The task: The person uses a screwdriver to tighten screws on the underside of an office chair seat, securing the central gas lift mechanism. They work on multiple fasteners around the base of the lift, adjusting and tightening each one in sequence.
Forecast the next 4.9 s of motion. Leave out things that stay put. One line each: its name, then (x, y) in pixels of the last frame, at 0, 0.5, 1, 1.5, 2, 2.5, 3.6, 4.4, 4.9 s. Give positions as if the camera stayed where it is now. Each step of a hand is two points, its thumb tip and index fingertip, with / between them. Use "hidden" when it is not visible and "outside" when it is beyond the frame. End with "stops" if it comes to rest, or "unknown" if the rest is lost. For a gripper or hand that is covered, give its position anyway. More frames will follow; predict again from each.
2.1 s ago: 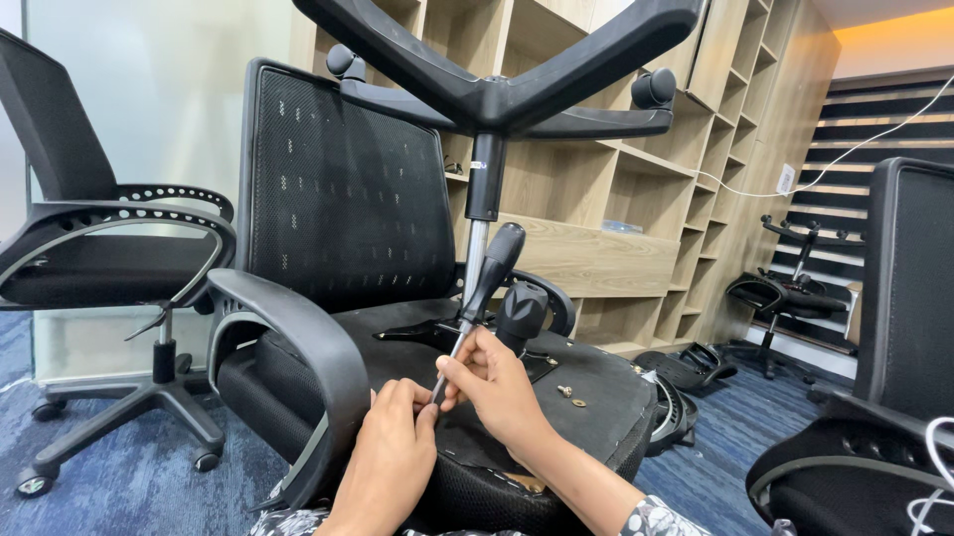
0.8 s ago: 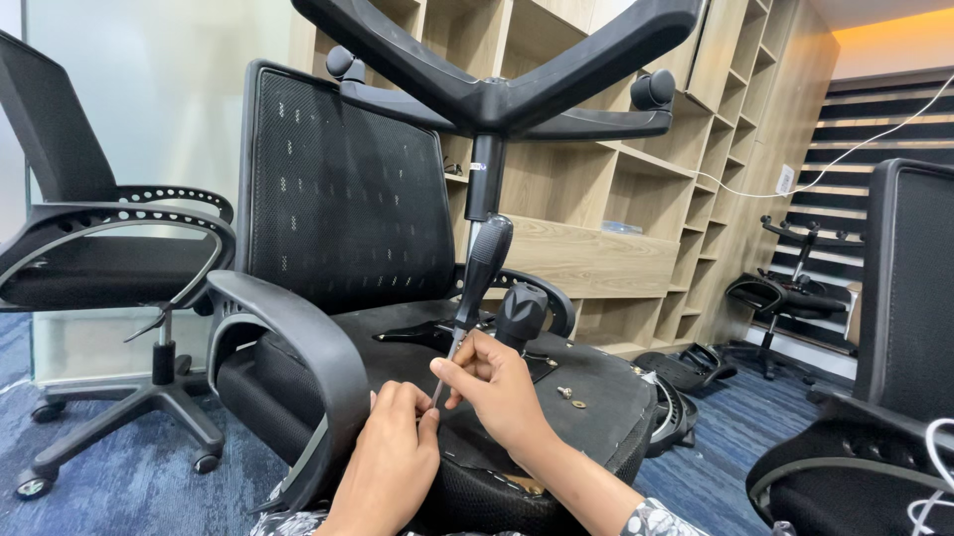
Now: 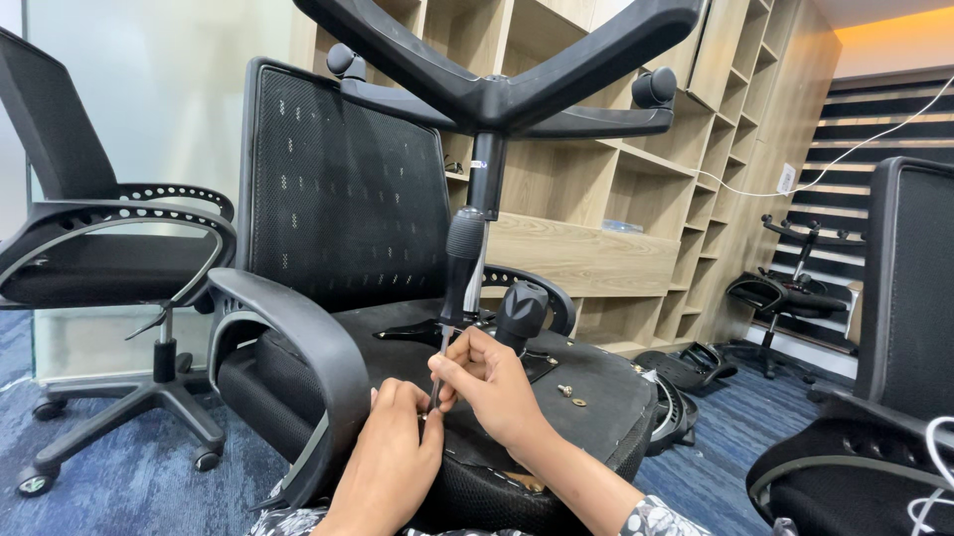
black-handled screwdriver: (453, 305) (486, 314) (487, 310) (484, 315) (485, 320) (485, 315) (482, 314) (472, 310) (466, 311)
right hand: (435, 361)/(447, 370) (439, 359)/(434, 354) (450, 346)/(448, 359) (446, 351)/(445, 364) (443, 355)/(435, 362) (448, 349)/(445, 359) (447, 349)/(445, 360) (441, 360)/(437, 369) (438, 365)/(428, 364)

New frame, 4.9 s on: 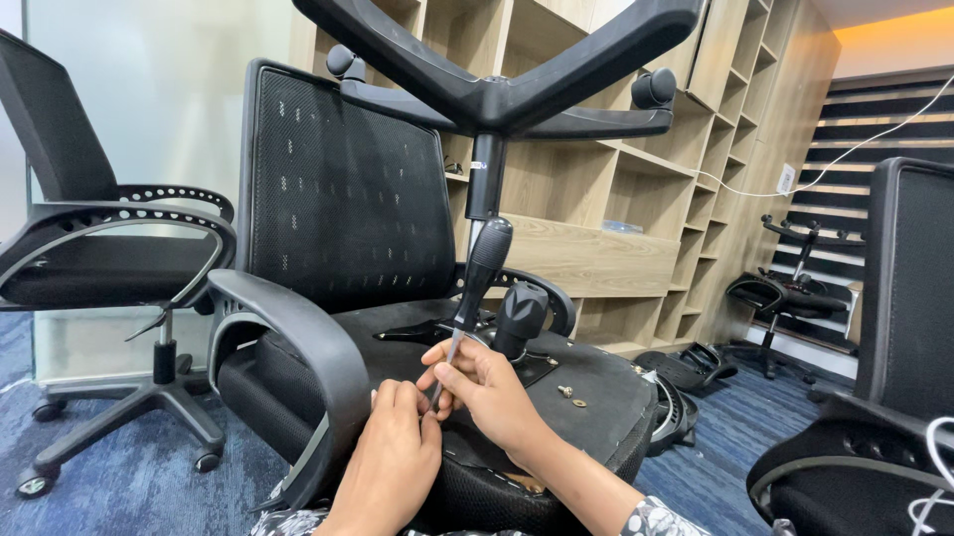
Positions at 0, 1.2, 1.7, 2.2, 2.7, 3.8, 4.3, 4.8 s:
black-handled screwdriver: (467, 313) (482, 316) (473, 311) (461, 310) (453, 306) (438, 307) (396, 317) (422, 321)

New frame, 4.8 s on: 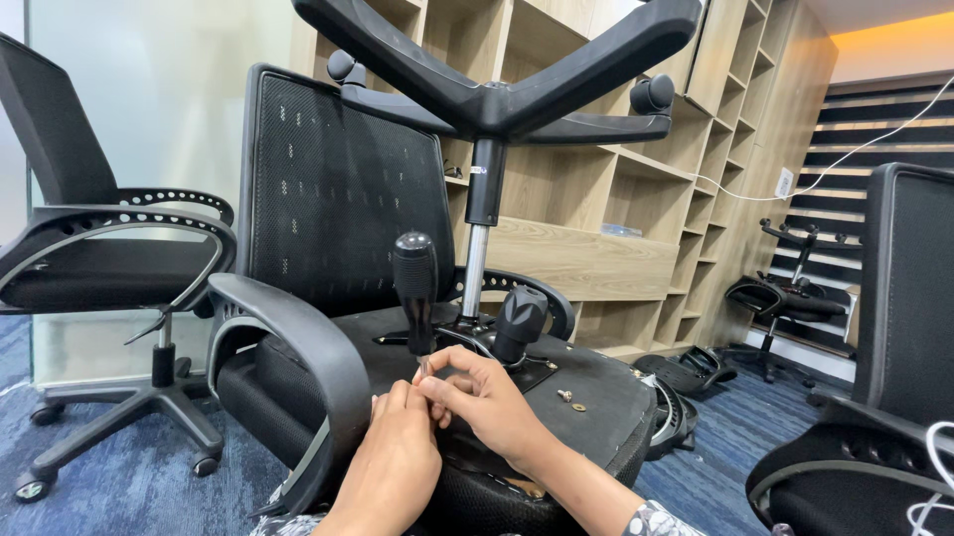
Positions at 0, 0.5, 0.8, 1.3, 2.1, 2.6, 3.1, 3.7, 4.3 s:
black-handled screwdriver: (419, 325) (451, 309) (468, 310) (555, 305) (598, 323) (659, 302) (648, 316) (562, 341) (550, 355)
left hand: (423, 420)/(424, 407) (436, 419)/(420, 411) (441, 420)/(434, 412) (492, 449)/(458, 412) (498, 420)/(470, 392) (440, 392)/(455, 368) (441, 390)/(453, 369) (464, 400)/(467, 390) (470, 406)/(470, 396)
right hand: (423, 381)/(418, 380) (437, 363)/(441, 374) (454, 353)/(452, 367) (518, 328)/(512, 334) (568, 326)/(564, 334) (616, 308)/(606, 312) (625, 332)/(618, 330) (569, 394)/(558, 381) (575, 387)/(579, 378)

